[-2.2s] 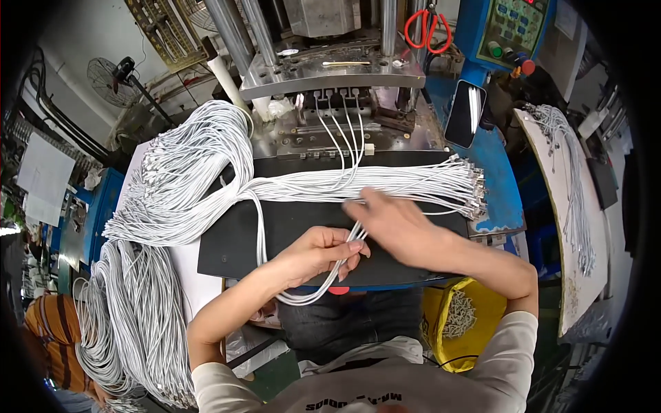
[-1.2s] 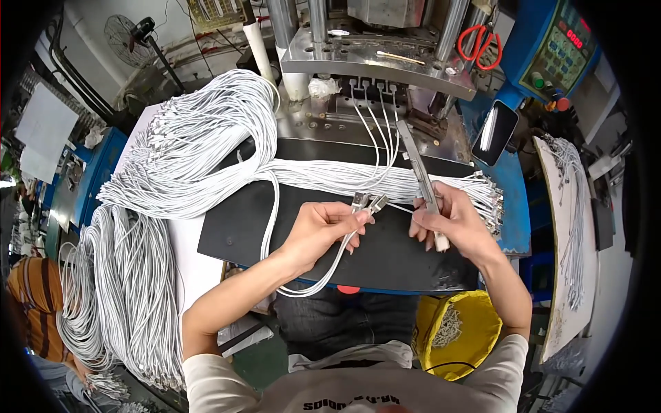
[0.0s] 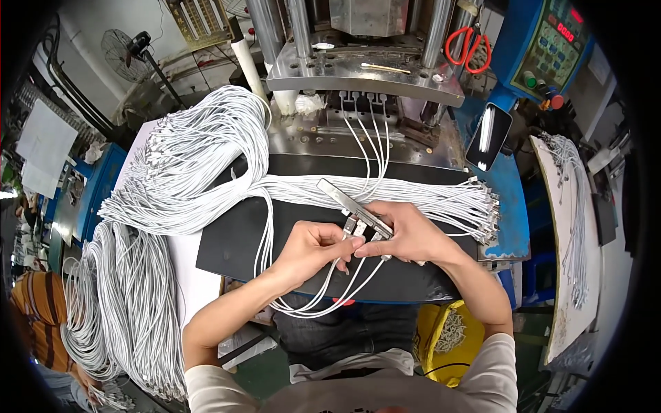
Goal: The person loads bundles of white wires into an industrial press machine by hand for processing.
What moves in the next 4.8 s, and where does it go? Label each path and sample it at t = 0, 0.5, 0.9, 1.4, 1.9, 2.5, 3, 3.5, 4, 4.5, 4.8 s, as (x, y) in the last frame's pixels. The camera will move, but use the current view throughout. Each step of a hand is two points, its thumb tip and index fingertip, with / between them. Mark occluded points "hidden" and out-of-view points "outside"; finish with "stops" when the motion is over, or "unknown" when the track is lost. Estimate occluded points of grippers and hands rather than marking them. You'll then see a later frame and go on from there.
metal connector jig bar: (364, 215) (376, 213) (378, 214) (379, 214) (440, 189) (416, 176) (416, 176) (416, 176) (385, 123) hidden hidden
metal connector jig bar: hidden hidden hidden hidden hidden hidden (349, 119) (313, 161) stops
bunch of four white cables: (376, 151) (376, 151) (376, 151) (376, 151) (376, 151) (363, 158) (319, 179) (222, 169) hidden hidden hidden
bunch of four white cables: (335, 283) (336, 283) (339, 285) (343, 281) (400, 259) (387, 244) (387, 244) (387, 244) (381, 184) (374, 168) (374, 162)
left hand: (356, 240)/(354, 251) (357, 236)/(356, 248) (356, 234)/(359, 245) (348, 224)/(359, 239) (342, 199)/(342, 186) (368, 155)/(371, 164) (332, 187)/(332, 200) (230, 128)/(238, 160) (390, 221)/(380, 212) (387, 142)/(373, 144) (385, 126)/(370, 123)
right hand: (357, 252)/(358, 222) (361, 245)/(364, 224) (363, 240)/(371, 232) (366, 232)/(377, 229) (429, 196)/(435, 188) (399, 91)/(403, 88) (390, 107)/(395, 106) (409, 166)/(420, 154) (418, 128)/(424, 136) (399, 82)/(392, 79) (402, 104)/(398, 91)

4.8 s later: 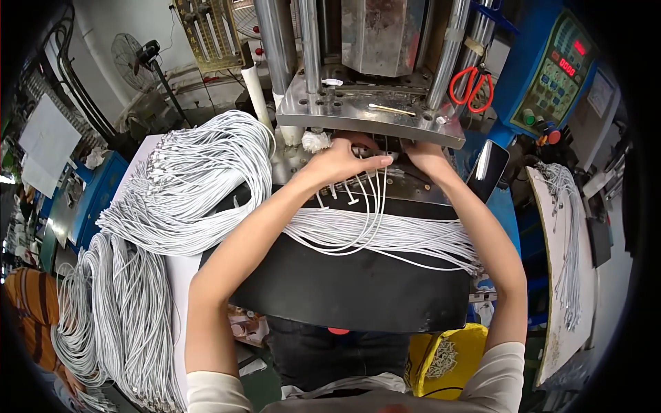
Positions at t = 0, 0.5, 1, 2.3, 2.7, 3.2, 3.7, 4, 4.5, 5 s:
left hand: (388, 163)/(373, 158) (386, 181)/(363, 138) (270, 315)/(277, 332) (331, 322)/(316, 307) unknown
right hand: (405, 138)/(402, 124) (387, 157)/(379, 127) (403, 333)/(396, 297) (408, 325)/(405, 287) (411, 330)/(408, 294) (409, 329)/(404, 295) (411, 331)/(403, 292) (410, 330)/(402, 294) (416, 320)/(408, 286) (412, 330)/(405, 295)

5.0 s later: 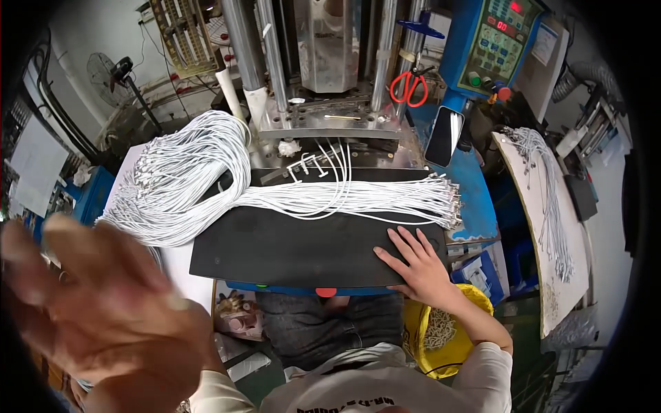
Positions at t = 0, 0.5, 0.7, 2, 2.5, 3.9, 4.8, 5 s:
left hand: (128, 384)/(135, 410) (102, 352)/(96, 374) (87, 337)/(75, 358) (194, 241)/(170, 243) (146, 257)/(113, 259) (276, 186)/(277, 179) (280, 191)/(277, 187) (280, 189)/(274, 187)
right hand: (395, 285)/(381, 249) (396, 286)/(381, 248) (395, 286)/(379, 249) (388, 285)/(373, 248) (392, 290)/(375, 252) (400, 219)/(389, 199) (444, 195)/(439, 183) (444, 196)/(437, 185)

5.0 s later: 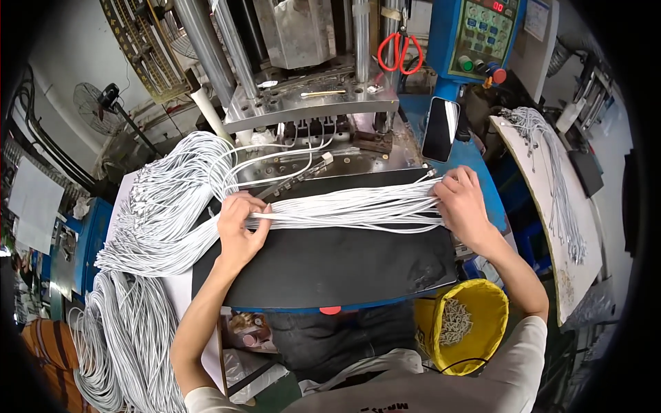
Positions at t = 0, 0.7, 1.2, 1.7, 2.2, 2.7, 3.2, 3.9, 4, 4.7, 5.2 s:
metal connector jig bar: (294, 177) (294, 177) (311, 191) (337, 212) (335, 228) (328, 233) (336, 236) (378, 188) (376, 175) (369, 186) (369, 186)
bunch of four white cables: (274, 160) (274, 160) (274, 160) (274, 160) (274, 160) (274, 160) (274, 160) (274, 160) (274, 160) (309, 173) (178, 194)
bunch of four white cables: (351, 206) (321, 290) (310, 280) (318, 286) (318, 295) (318, 297) (319, 298) (370, 252) (365, 242) (359, 246) (359, 246)
left hand: (269, 211)/(262, 210) (344, 266)/(353, 273) (312, 241)/(318, 248) (329, 256)/(332, 259) (329, 261)/(332, 267) (335, 266)/(333, 276) (325, 253)/(331, 269) (294, 197)/(293, 191) (322, 176)/(324, 179) (315, 168)/(320, 179) (166, 176)/(179, 188)
right hand: (448, 197)/(439, 186) (363, 239)/(334, 216) (356, 194)/(354, 178) (335, 215)/(339, 228) (332, 219)/(341, 245) (338, 210)/(330, 242) (337, 267)/(337, 249) (381, 208)/(390, 200) (378, 176)/(387, 167) (347, 97)/(346, 93) (323, 161)/(330, 149)

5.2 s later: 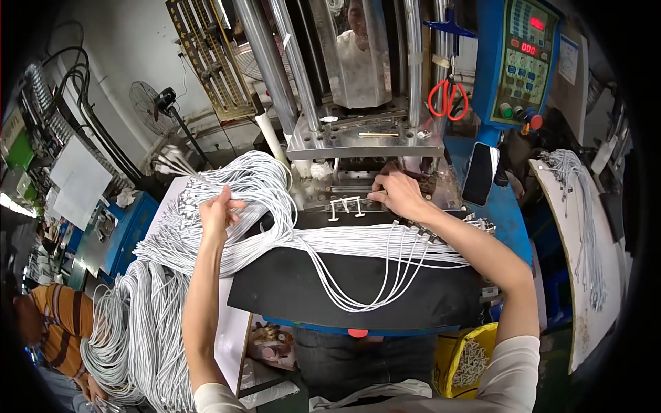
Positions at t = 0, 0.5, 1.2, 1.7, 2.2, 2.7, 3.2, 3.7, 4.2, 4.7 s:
metal connector jig bar: hidden (414, 222) hidden hidden hidden hidden hidden (365, 198) hidden hidden
bunch of four white cables: (395, 277) (408, 261) (389, 213) (384, 211) (386, 205) stops
left hand: (225, 187)/(236, 199) (425, 273)/(417, 256) (402, 190)/(383, 194) (389, 195)/(367, 166) (295, 323)/(307, 345) (293, 323)/(308, 347) (356, 362)/(361, 364) (313, 230)/(326, 215) (325, 228)/(318, 222) (324, 226)/(317, 222)
right hand: (372, 195)/(379, 184) (431, 226)/(440, 225) (407, 153)/(404, 145) (396, 179)/(388, 155) (429, 330)/(411, 295) (428, 332)/(410, 295) (416, 304)/(415, 246) (358, 209)/(358, 211) (407, 242)/(405, 231) (342, 219)/(344, 213)

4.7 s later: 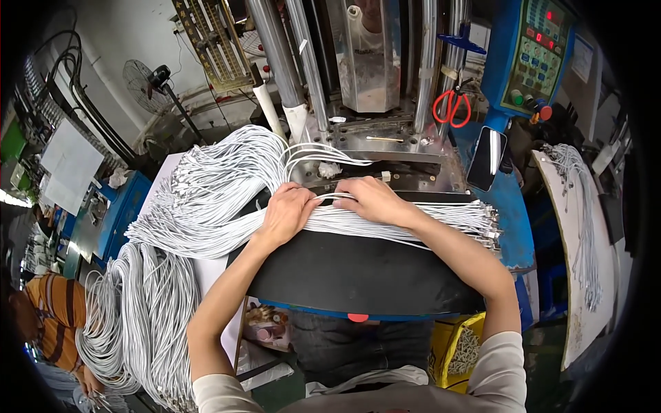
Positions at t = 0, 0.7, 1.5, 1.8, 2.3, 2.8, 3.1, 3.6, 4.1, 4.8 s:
bunch of four white cables: (333, 196) (323, 198) (392, 215) (390, 213) (381, 292) (342, 285) (340, 289) (346, 299) (348, 304) (344, 298)
left hand: (321, 206)/(313, 201) (315, 204)/(318, 194) (337, 212)/(336, 202) (355, 218)/(349, 201) (405, 276)/(403, 277) (358, 252)/(362, 256) (353, 253)/(358, 258) (365, 273)/(360, 274) (365, 282)/(361, 280) (352, 255)/(361, 275)
right hand: (341, 198)/(342, 192) (341, 204)/(339, 198) (465, 227)/(476, 222) (470, 226)/(480, 222) (425, 242)/(416, 226) (393, 189)/(391, 175) (425, 243)/(428, 223) (358, 234)/(366, 251) (364, 240)/(366, 261) (364, 264)/(370, 254)

